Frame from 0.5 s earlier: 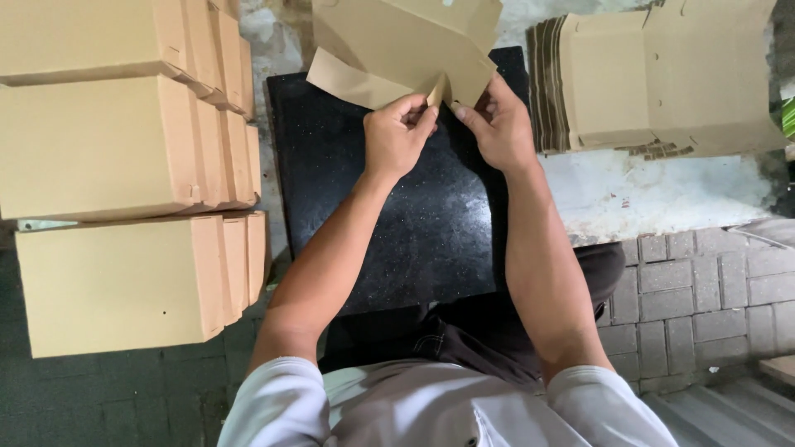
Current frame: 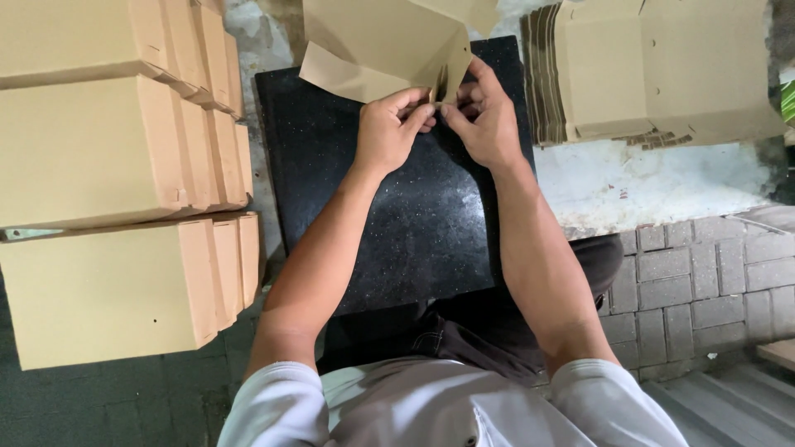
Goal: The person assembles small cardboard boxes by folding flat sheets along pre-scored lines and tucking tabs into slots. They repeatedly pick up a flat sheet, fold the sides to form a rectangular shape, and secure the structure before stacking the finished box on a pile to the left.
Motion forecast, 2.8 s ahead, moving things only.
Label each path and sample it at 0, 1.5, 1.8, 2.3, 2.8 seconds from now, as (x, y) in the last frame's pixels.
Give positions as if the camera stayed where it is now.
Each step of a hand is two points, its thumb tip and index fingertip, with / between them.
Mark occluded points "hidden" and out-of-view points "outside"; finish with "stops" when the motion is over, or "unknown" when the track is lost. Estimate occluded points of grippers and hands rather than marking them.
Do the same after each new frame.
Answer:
brown cardboard box blank: (391, 45) (421, 45) (432, 39) (438, 40) (451, 41)
left hand: (433, 106)/(437, 93) (389, 84)/(380, 89) (403, 108)/(400, 91) (414, 103)/(401, 86) (419, 109)/(404, 99)
right hand: (444, 104)/(460, 55) (409, 127)/(407, 116) (447, 89)/(446, 89) (423, 111)/(422, 95) (426, 119)/(409, 97)

